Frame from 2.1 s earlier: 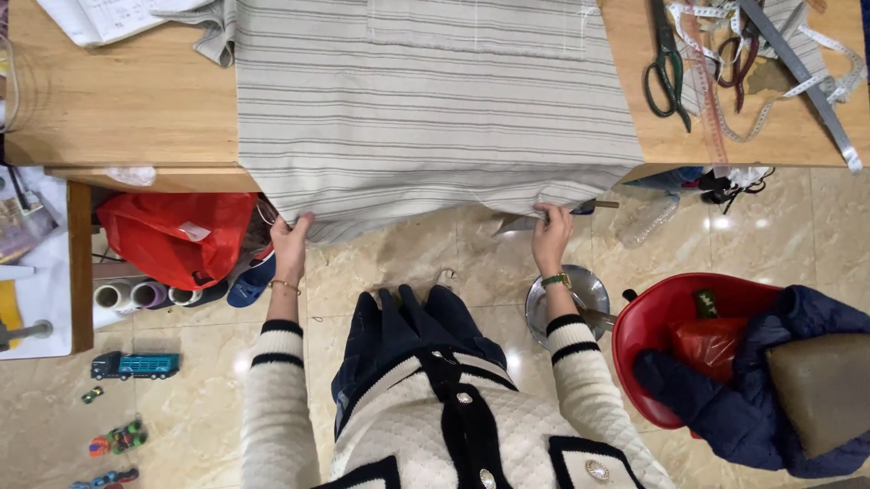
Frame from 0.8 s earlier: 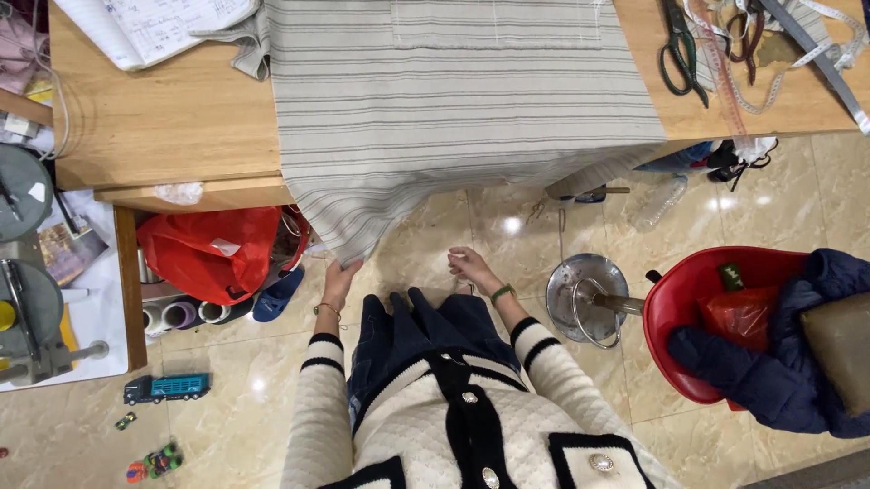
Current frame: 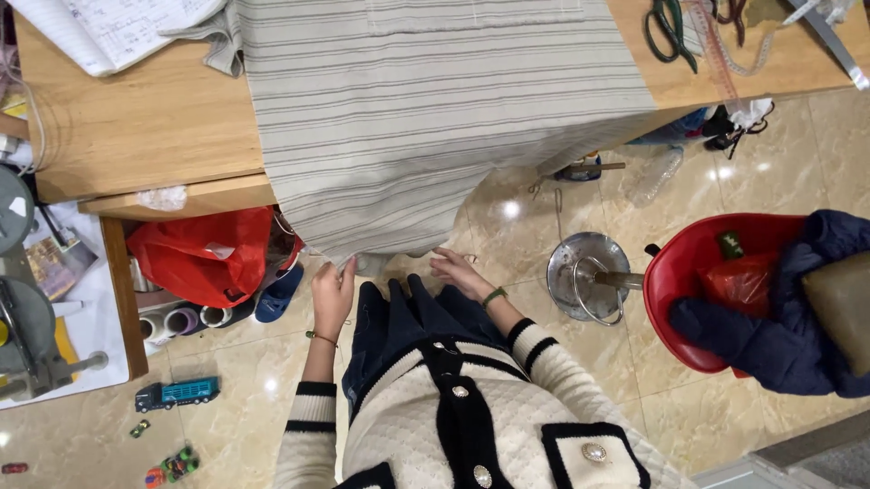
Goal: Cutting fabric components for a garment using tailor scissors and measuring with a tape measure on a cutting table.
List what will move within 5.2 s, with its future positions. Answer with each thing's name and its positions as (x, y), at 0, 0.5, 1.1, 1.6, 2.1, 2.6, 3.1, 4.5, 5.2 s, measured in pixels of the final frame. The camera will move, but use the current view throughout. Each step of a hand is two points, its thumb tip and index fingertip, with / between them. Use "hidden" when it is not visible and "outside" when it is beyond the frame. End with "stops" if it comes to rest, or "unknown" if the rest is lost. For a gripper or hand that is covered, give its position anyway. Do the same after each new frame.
large grey striped fabric: (435, 109) (430, 114) (435, 119) (441, 117) (442, 116) (443, 108) (444, 109) (441, 131) (437, 128)
left hand: (351, 261)/(347, 274) (336, 251)/(344, 242) (337, 252)/(332, 238) (351, 269)/(351, 252) (369, 290)/(368, 287) (409, 260)/(381, 219) (357, 245)/(352, 233) (361, 392)/(364, 368) (340, 352)/(328, 322)
right hand: (430, 260)/(435, 248) (436, 238)/(422, 239) (414, 293)/(407, 276) (458, 234)/(447, 228) (475, 204)/(444, 204) (476, 216)/(442, 218) (491, 206)/(456, 204) (412, 286)/(415, 288) (420, 283)/(411, 281)

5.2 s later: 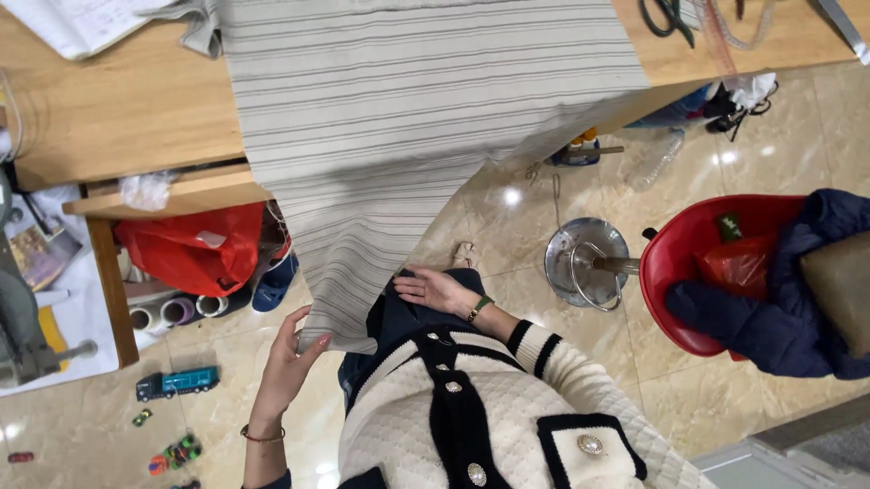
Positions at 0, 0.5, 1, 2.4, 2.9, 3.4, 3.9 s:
large grey striped fabric: (421, 109) (414, 93) (431, 43) (417, 24) (419, 7) (412, 18) (422, 15)
left hand: (327, 337)/(315, 308) (307, 281)/(290, 249) outside (331, 25)/outside (317, 9)/outside outside outside
right hand: (411, 268)/(402, 267) (428, 252)/(419, 253) (529, 169)/(505, 174) (622, 12)/(623, 22) (590, 5)/outside outside outside

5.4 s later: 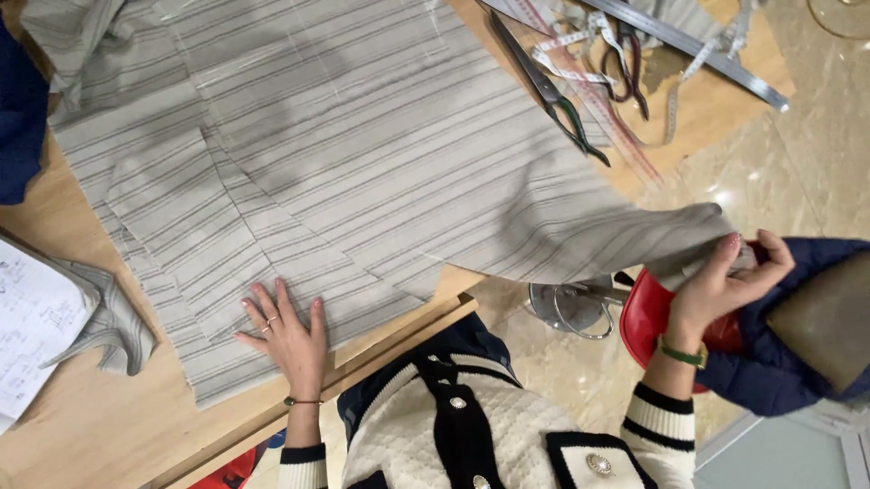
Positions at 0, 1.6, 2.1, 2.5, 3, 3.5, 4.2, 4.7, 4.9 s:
large grey striped fabric: (367, 183) (311, 260) (312, 238) (320, 234) (329, 229) (337, 204) (317, 231) (343, 220) (348, 213)
right hand: (738, 237)/(752, 237) (375, 225)/(372, 195) (350, 173)/(336, 155) (351, 93)/(331, 87) (371, 89)/(344, 82) (326, 110)/(310, 110) (350, 130)/(337, 100) (455, 143)/(457, 106) (461, 146)/(464, 109)

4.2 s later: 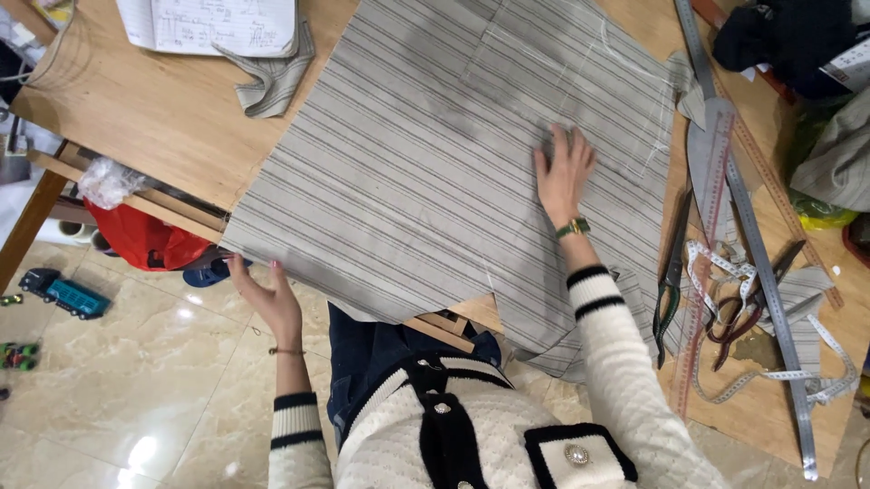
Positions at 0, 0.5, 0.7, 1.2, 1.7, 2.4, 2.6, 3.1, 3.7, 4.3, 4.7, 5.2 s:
large grey striped fabric: (455, 170) (488, 177) (491, 174) (460, 193) (466, 142) (541, 60) (515, 123) outside outside stops
chalk-marked cut striped fabric panel: (571, 88) (571, 88) (571, 88) (571, 88) (571, 88) (571, 88) (571, 88) (575, 117) (574, 106) (545, 68) outside (471, 60)
left hand: (276, 264)/(236, 255) (288, 255)/(249, 242) (286, 251)/(276, 253) (267, 352)/(261, 350) (379, 209)/(372, 176) (424, 141)/(420, 114) (445, 73)/(445, 47) (466, 34)/(451, 17) (470, 188)/(454, 191) (414, 86)/(396, 87) outside (345, 101)/(341, 110)
right hand: (538, 147)/(556, 122) (583, 229)/(610, 212) (585, 236)/(612, 219) (581, 291)/(604, 269) (580, 308)/(607, 287) (611, 232)/(634, 220) (613, 217)/(639, 208) (620, 214)/(643, 216) (623, 229)/(639, 233) (631, 184)/(653, 172) (618, 62)/(638, 50) (543, 156)/(549, 149)

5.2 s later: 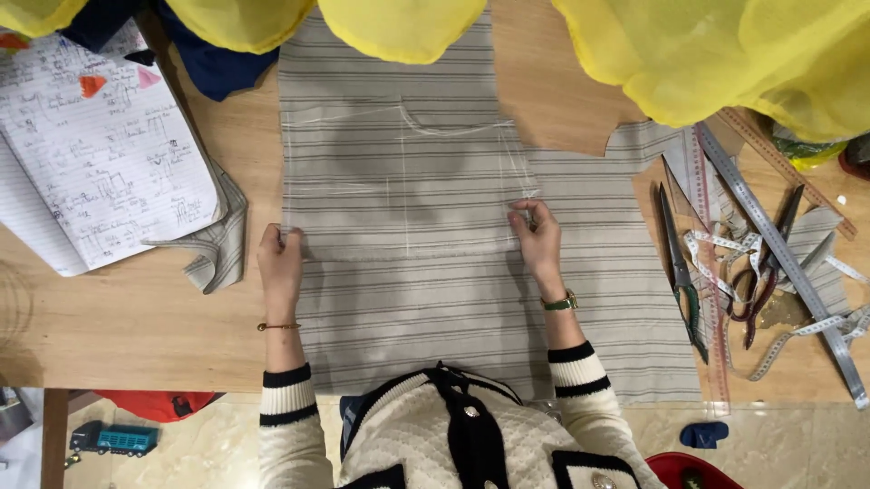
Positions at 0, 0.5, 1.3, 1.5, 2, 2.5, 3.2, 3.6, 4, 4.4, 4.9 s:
chalk-marked cut striped fabric panel: (405, 183) (421, 198) (454, 210) (430, 214) (410, 220) (415, 214) (419, 200) (418, 200) (415, 203) (415, 201) (387, 198)
left hand: (294, 232)/(294, 242) (323, 249)/(307, 243) (354, 261)/(335, 244) (331, 267)/(315, 250) (320, 234)/(292, 219) (319, 174)/(291, 155) (353, 124)/(344, 126) (333, 135)/(321, 128) (312, 146)/(296, 139) (350, 167)/(323, 144) (441, 225)/(454, 220)
right hand: (512, 214)/(516, 206) (539, 227)/(540, 218) (558, 236)/(561, 225) (538, 232)/(538, 220) (524, 237)/(527, 225) (524, 231)/(531, 219) (531, 199)/(532, 187) (528, 200)/(532, 188) (526, 202)/(530, 188) (521, 208)/(531, 190) (458, 249)/(490, 185)

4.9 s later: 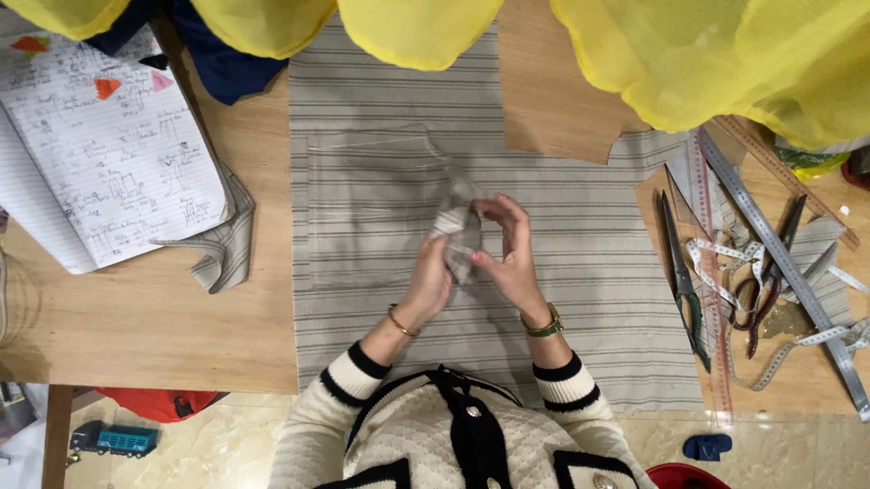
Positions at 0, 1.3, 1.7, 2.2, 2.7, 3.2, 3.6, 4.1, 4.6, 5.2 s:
chalk-marked cut striped fabric panel: (394, 206) (389, 185) (381, 92) (380, 146) (380, 148) (387, 147) (387, 145) (388, 149) stops
left hand: (446, 233)/(459, 228) (295, 194)/(283, 185) (212, 49)/(223, 58) (255, 141)/(258, 151) (256, 148)/(253, 153) (275, 147)/(261, 144) (271, 143)/(259, 141) (262, 148)/(261, 152) (295, 181)/(280, 182) (287, 190)/(281, 200)
right hand: (464, 257)/(496, 195) (484, 228)/(476, 214) (555, 128)/(538, 115) (492, 205)/(487, 196) (503, 206)/(495, 197) (512, 208)/(507, 196) (507, 206)/(503, 199) (501, 202)/(500, 199) (508, 208)/(505, 199) (514, 211)/(510, 202)

